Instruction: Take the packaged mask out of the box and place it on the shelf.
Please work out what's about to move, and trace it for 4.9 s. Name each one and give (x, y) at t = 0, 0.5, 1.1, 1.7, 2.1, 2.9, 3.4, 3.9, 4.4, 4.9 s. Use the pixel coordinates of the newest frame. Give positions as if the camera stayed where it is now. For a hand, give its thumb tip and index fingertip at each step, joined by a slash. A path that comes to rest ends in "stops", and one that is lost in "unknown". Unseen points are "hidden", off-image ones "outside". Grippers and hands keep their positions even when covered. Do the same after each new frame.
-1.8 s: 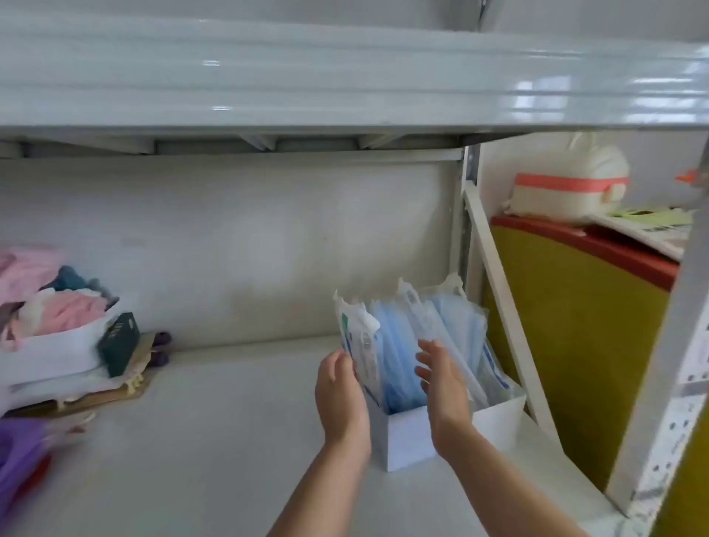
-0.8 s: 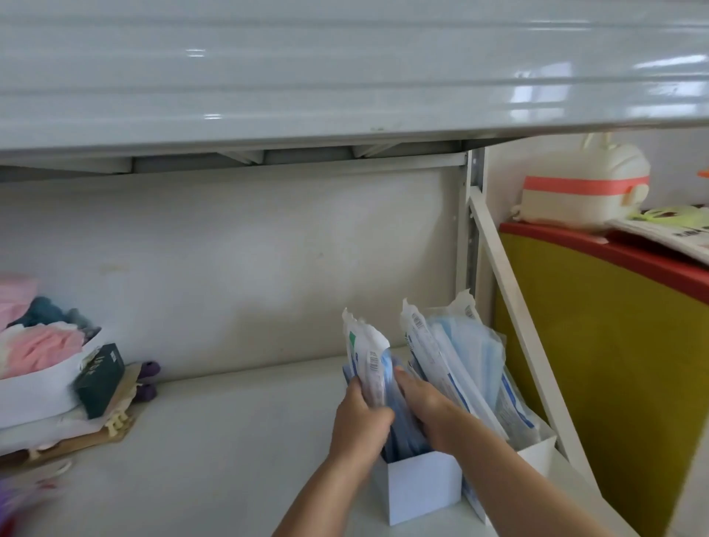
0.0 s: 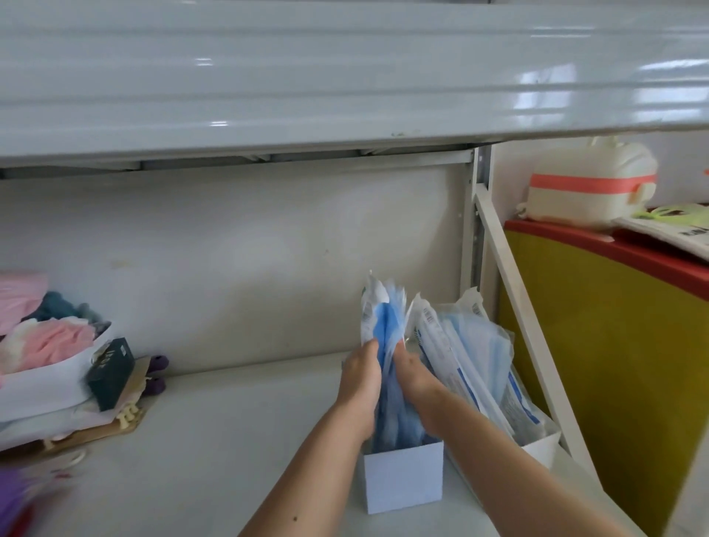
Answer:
bundle of blue packaged masks: (388, 360) (330, 312) (227, 460) (225, 481) stops
pale blue open box: (401, 467) (401, 467) (401, 467) (401, 467) (401, 467) (401, 467) (379, 434) (384, 433) (390, 433) (391, 433)
left hand: (376, 341)/(390, 351) (308, 287)/(331, 295) (183, 420)/(203, 435) (177, 491)/(145, 504) (242, 398)/(239, 401) (337, 366)/(358, 385) (323, 368)/(348, 381) (324, 367)/(351, 379) (322, 371)/(347, 384) (325, 373)/(357, 390)
right hand: (399, 337)/(389, 359) (342, 278)/(357, 296) (221, 448)/(222, 455) (230, 465)/(251, 448) (267, 416)/(301, 402) (393, 417)/(406, 386) (395, 421)/(398, 398) (410, 420)/(408, 413) (410, 425)/(418, 413) (422, 420)/(422, 408)

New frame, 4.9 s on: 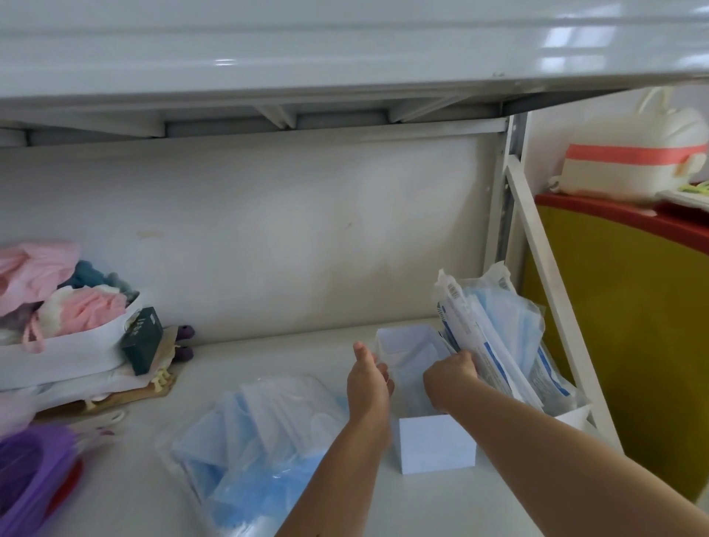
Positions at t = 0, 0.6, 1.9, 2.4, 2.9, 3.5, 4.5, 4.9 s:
single blue packaged mask: (419, 360) (302, 325) hidden hidden hidden hidden hidden hidden
bundle of white and blue packaged masks: (496, 334) (496, 334) (505, 340) (511, 336) (517, 255) (302, 341) (337, 413) (337, 413)
left hand: (357, 343)/(389, 360) (276, 324)/(311, 328) (462, 305)/(494, 320) (483, 299)/(520, 318) (460, 226)/(523, 234) (248, 297)/(323, 327) (312, 310)/(284, 307) (482, 317)/(477, 339)
right hand: (449, 390)/(449, 379) (332, 346)/(317, 328) (544, 289)/(506, 319) (552, 297)/(498, 315) (594, 196)/(506, 224) (334, 284)/(321, 297) (435, 312)/(424, 330) (540, 353)/(534, 367)

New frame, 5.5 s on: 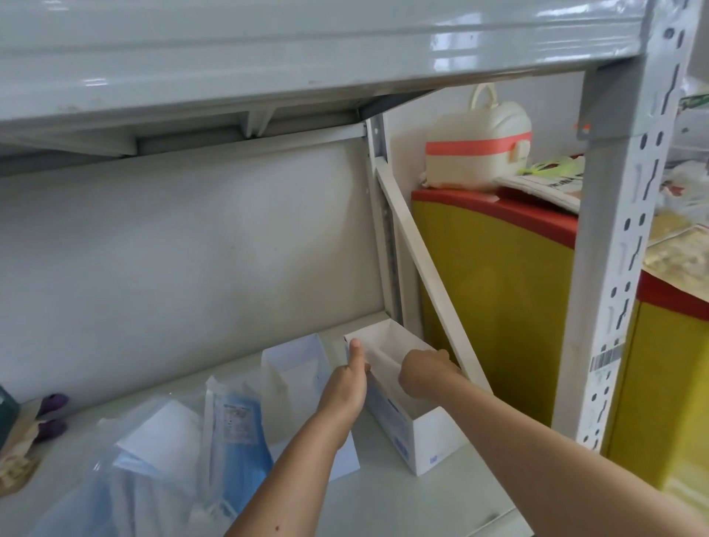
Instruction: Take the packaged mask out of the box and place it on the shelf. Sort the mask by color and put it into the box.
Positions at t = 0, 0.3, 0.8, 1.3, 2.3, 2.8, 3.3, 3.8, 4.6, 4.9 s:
white packaged mask: hidden hidden hidden hidden (384, 360) (334, 310) (190, 391) (137, 458) hidden hidden
labelled pack of blue masks: hidden hidden hidden hidden hidden hidden hidden hidden outside (50, 526)
left hand: (353, 338)/(370, 359) (354, 339)/(369, 361) (356, 342)/(366, 369) (356, 342)/(370, 365) (358, 338)/(375, 362) (268, 302)/(304, 315) (66, 385)/(137, 386) outside/(33, 466) outside (106, 525)/(83, 496)
right hand: (408, 387)/(411, 375) (371, 376)/(390, 380) (379, 391)/(386, 383) (395, 402)/(373, 348) (408, 400)/(396, 382) (347, 313)/(325, 282) (199, 412)/(189, 382) (173, 425)/(172, 387) outside/(69, 514) (170, 536)/(113, 481)

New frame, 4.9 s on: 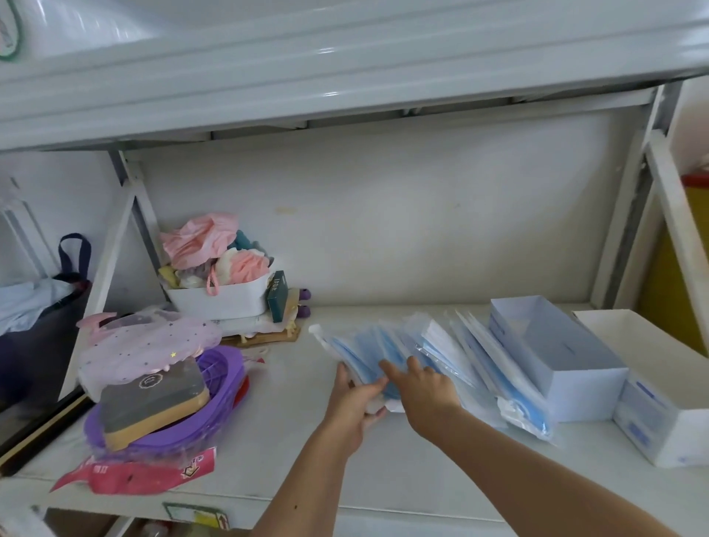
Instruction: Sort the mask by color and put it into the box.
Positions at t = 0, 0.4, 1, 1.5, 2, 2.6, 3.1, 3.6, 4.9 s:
labelled pack of blue masks: (354, 365) (345, 396) (335, 407) (335, 407) (335, 407) (335, 407) hidden hidden hidden
labelled pack of blue masks: hidden hidden hidden (439, 357) (442, 358) (393, 321) (346, 402) (409, 419) (409, 419)
labelled pack of blue masks: hidden hidden hidden hidden hidden (518, 377) (518, 377) (498, 358) (393, 315)
left hand: (389, 379)/(365, 357) (326, 407)/(331, 386) (388, 362)/(396, 372) (390, 377)/(384, 352) (395, 377)/(409, 361) (377, 320)/(402, 338) (323, 422)/(324, 423) (422, 374)/(426, 379) (352, 336)/(357, 331)
right hand: (421, 407)/(384, 354) (422, 396)/(394, 342) (388, 396)/(390, 352) (456, 410)/(431, 384) (460, 394)/(452, 377) (420, 342)/(415, 340) (421, 388)/(422, 350) (504, 366)/(498, 366) (481, 353)/(486, 339)

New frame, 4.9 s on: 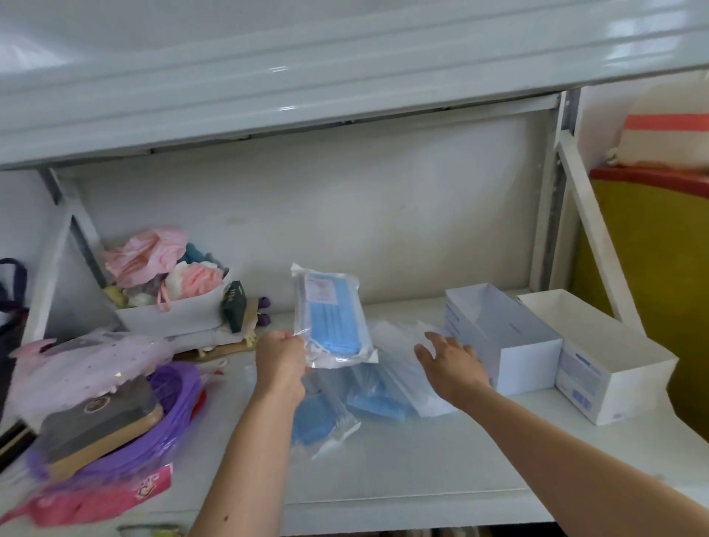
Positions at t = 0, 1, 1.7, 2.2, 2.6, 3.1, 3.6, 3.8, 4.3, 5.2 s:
pale blue open box: (502, 339) (502, 339) (502, 339) (502, 339) (504, 330) (491, 348) (485, 364) (489, 365) (500, 368) (472, 363)
labelled pack of blue masks: (332, 316) (292, 370) stops
stack of individually wrapped masks: (399, 376) (399, 376) (399, 373) (410, 356) (371, 314) (434, 283) (479, 297) (495, 297) (485, 314) (459, 321)
left hand: (297, 339)/(301, 333) (387, 341)/(359, 332) (361, 348)/(370, 355) (406, 360)/(395, 338) (355, 311)/(353, 284) (411, 285)/(401, 265) (457, 283)/(449, 264) (482, 290)/(468, 264) (479, 336)/(472, 314) (442, 305)/(404, 298)
right hand: (419, 343)/(426, 329) (422, 332)/(438, 348) (408, 371)/(431, 342) (426, 347)/(438, 333) (457, 316)/(462, 304) (465, 360)/(458, 359) (512, 377)/(500, 370) (515, 373)/(505, 368) (528, 339)/(520, 339) (504, 337)/(495, 329)

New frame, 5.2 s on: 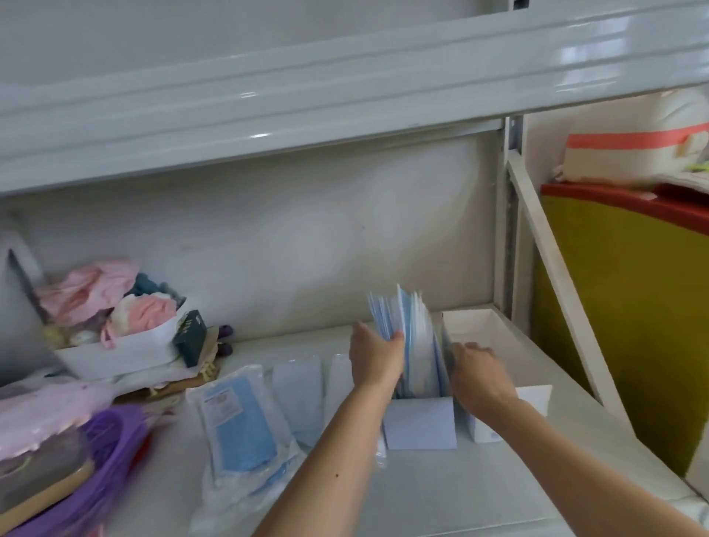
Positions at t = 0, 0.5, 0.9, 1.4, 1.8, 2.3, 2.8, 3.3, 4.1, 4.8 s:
white packaged mask: (343, 393) (343, 393) (344, 399) (341, 407) (337, 401) (338, 371) (328, 333) (383, 327) (477, 319) (484, 323)
few pale blue wrapped masks: (299, 396) (299, 396) (288, 399) (295, 395) (292, 397) (281, 358) (239, 334) (285, 354) (327, 343) (460, 338)
left hand: (393, 333)/(357, 325) (303, 399)/(304, 404) (278, 393)/(274, 398) (287, 393)/(266, 382) (307, 399)/(267, 392) (282, 368)/(275, 358) (240, 336)/(238, 336) (290, 352)/(291, 351) (320, 352)/(321, 346) (429, 329)/(418, 308)
right hand: (457, 362)/(450, 353) (342, 426)/(333, 403) (353, 414)/(347, 397) (359, 397)/(366, 410) (332, 403)/(359, 401) (346, 380)/(355, 371) (328, 347)/(338, 324) (383, 343)/(389, 313) (464, 332)/(491, 307) (457, 336)/(457, 333)

